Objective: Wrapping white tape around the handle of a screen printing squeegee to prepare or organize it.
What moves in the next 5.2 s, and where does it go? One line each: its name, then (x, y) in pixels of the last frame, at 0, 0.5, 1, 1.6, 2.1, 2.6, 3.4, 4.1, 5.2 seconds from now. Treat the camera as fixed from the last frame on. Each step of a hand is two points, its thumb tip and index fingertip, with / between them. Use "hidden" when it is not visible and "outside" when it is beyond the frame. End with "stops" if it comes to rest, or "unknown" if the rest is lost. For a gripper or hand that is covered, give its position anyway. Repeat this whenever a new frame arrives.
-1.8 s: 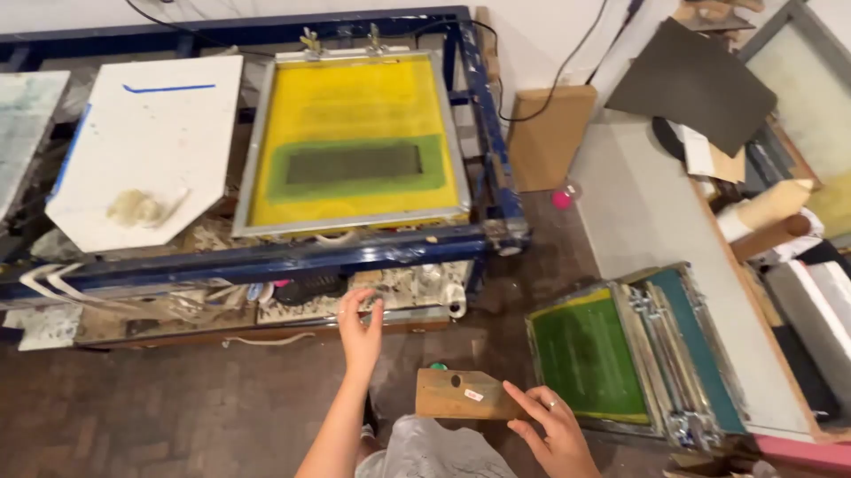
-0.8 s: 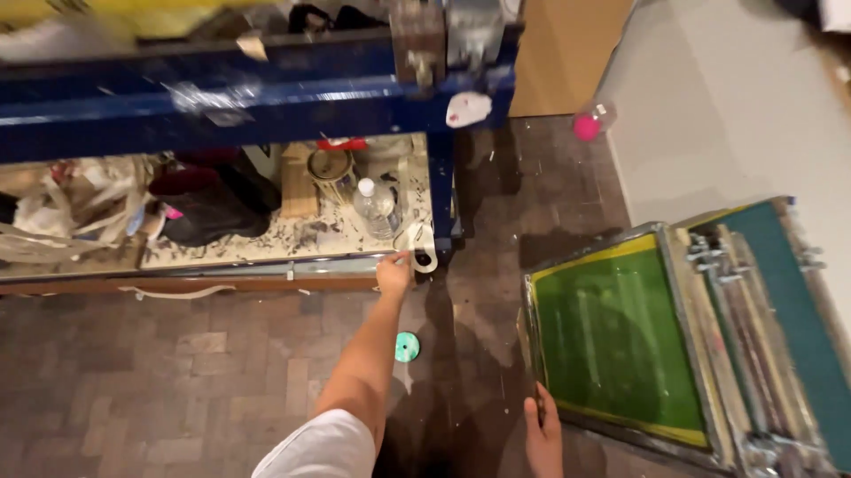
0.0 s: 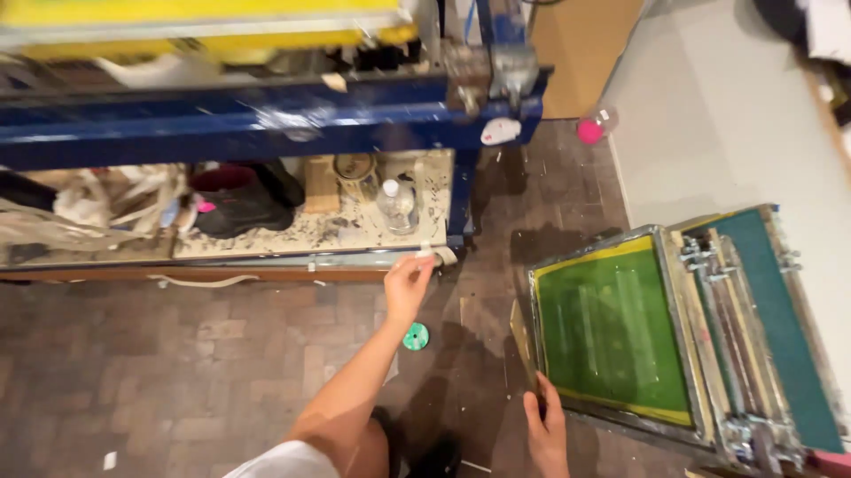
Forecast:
wooden squeegee: (524, 348) (649, 434) (526, 340) (550, 341) (449, 445) (385, 443) outside outside outside
white printed tape: (436, 255) outside hidden hidden hidden outside hidden hidden hidden
left hand: (430, 263)/(432, 260) (401, 451)/(412, 375) outside (233, 369)/(244, 273) (320, 430)/(341, 392) (305, 440)/(246, 266) outside/(275, 372) outside/(355, 477) outside
right hand: (528, 393)/(538, 375) (547, 436)/(511, 389) (430, 426)/(383, 416) (531, 452)/(471, 477) outside/(487, 457) outside/(501, 447) outside outside outside/(410, 471)

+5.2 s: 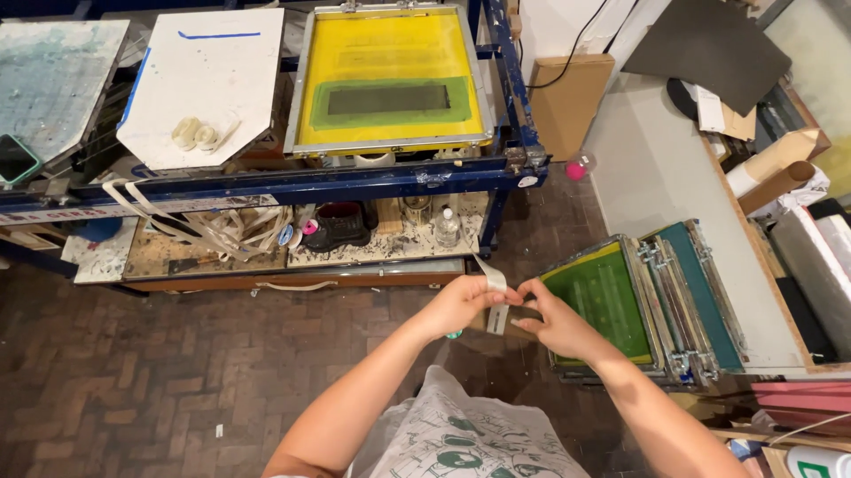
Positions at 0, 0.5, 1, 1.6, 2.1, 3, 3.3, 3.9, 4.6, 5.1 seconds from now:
wooden squeegee: (505, 319) (552, 272) (608, 256) (546, 316) (530, 323) (535, 259) (533, 261) (517, 275) (528, 280) (525, 277)
white printed tape: (496, 295) (511, 304) (568, 248) (532, 311) (500, 322) (520, 244) (516, 245) (500, 250) (505, 260) (503, 258)
left hand: (508, 294)/(520, 294) (509, 339)/(521, 315) (509, 296)/(527, 297) (535, 290)/(549, 302) (506, 304)/(516, 306) (498, 257)/(513, 277) (502, 265)/(502, 260) (484, 260)/(487, 265) (479, 260)/(484, 264) (476, 258)/(483, 264)
right hand: (521, 324)/(517, 298) (564, 283)/(561, 262) (626, 271)/(613, 249) (566, 316)/(546, 303) (587, 331)/(574, 309) (557, 307)/(535, 296) (562, 305)/(550, 310) (542, 312)/(528, 300) (536, 323)/(517, 312) (547, 318)/(520, 338)

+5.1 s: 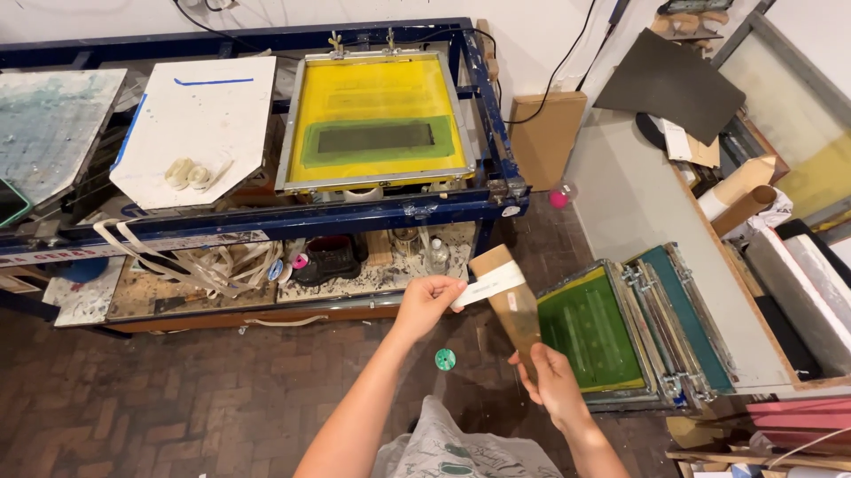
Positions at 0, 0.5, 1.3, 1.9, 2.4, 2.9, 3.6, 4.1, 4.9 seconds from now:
wooden squeegee: (512, 303) (523, 301) (511, 301) (519, 303) (507, 307) (526, 304) (512, 308) (509, 311) (496, 316)
right hand: (536, 342)/(511, 363) (534, 343)/(517, 343) (525, 341)/(523, 370) (508, 353)/(515, 333) (513, 352)/(504, 337) (527, 342)/(505, 358) (504, 353)/(509, 334) (505, 355)/(501, 335) (506, 359)/(504, 365)

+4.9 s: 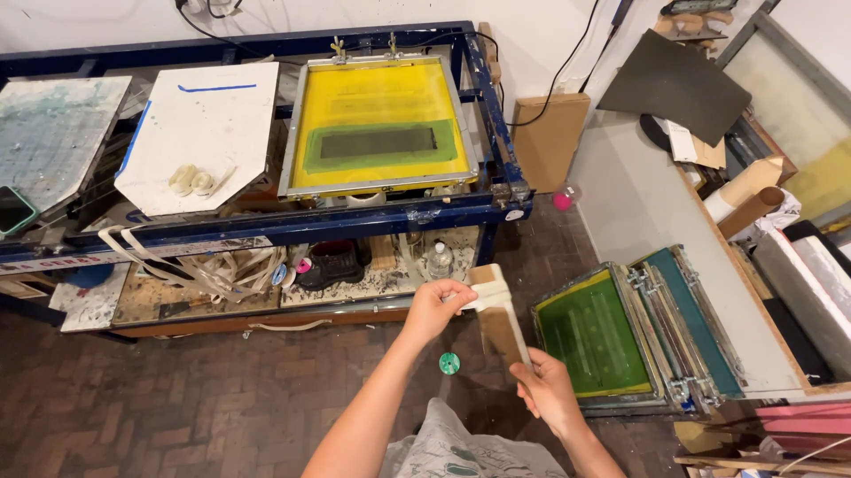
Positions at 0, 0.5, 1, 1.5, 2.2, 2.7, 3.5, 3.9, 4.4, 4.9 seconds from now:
wooden squeegee: (500, 319) (515, 314) (517, 318) (512, 318) (503, 319) (515, 318) (518, 317) (517, 318) (516, 318) (504, 324)
right hand: (510, 362)/(508, 369) (516, 359)/(514, 346) (503, 365)/(539, 345) (511, 359)/(515, 339) (514, 363)/(512, 383) (523, 359)/(511, 362) (528, 354)/(530, 384) (522, 361)/(511, 347) (529, 356)/(527, 387) (527, 360)/(519, 390)

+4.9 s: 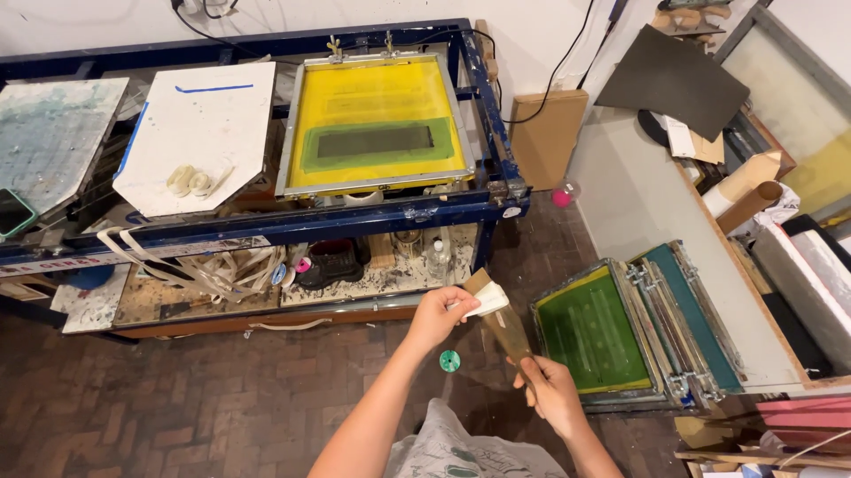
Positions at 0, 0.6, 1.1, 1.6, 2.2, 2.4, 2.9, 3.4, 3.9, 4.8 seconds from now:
wooden squeegee: (501, 321) (508, 320) (505, 319) (524, 316) (514, 310) (524, 310) (514, 312) (522, 307) (515, 314) (510, 319)
white printed tape: (487, 300) (495, 298) (489, 299) (500, 298) (496, 291) (504, 288) (498, 292) (500, 290) (500, 294) (492, 301)
right hand: (525, 356)/(516, 387) (516, 363)/(511, 358) (519, 362)/(522, 340) (529, 360)/(516, 341) (531, 354)/(523, 376) (529, 354)/(537, 336) (533, 354)/(525, 340) (536, 351)/(523, 362) (535, 351)/(516, 374) (515, 360)/(519, 339)

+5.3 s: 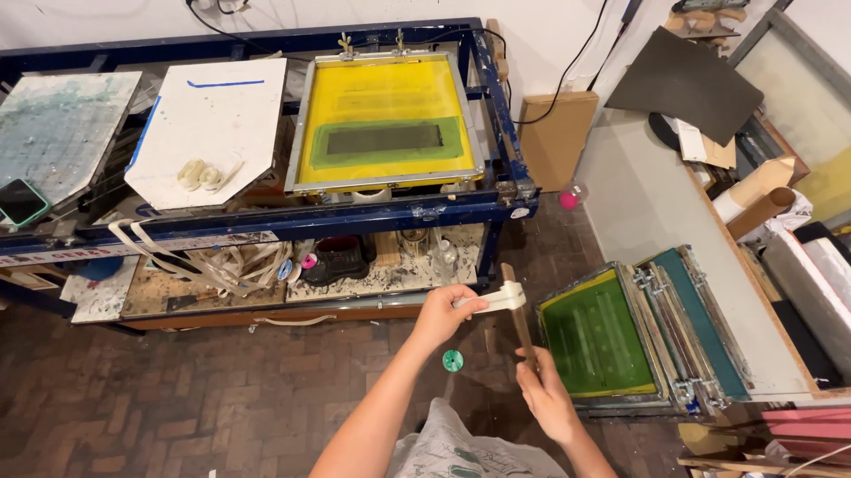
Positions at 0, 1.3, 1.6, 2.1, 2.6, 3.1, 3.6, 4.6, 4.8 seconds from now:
wooden squeegee: (519, 316) (525, 320) (513, 322) (511, 321) (506, 327) (510, 332) (518, 328) (526, 320) (515, 323)
right hand: (521, 364)/(514, 355) (517, 363)/(530, 339) (522, 366)/(519, 370) (528, 362)/(520, 355) (528, 364)/(520, 388) (533, 370)/(527, 387) (536, 367)/(519, 379) (537, 356)/(523, 381) (524, 358)/(525, 346)

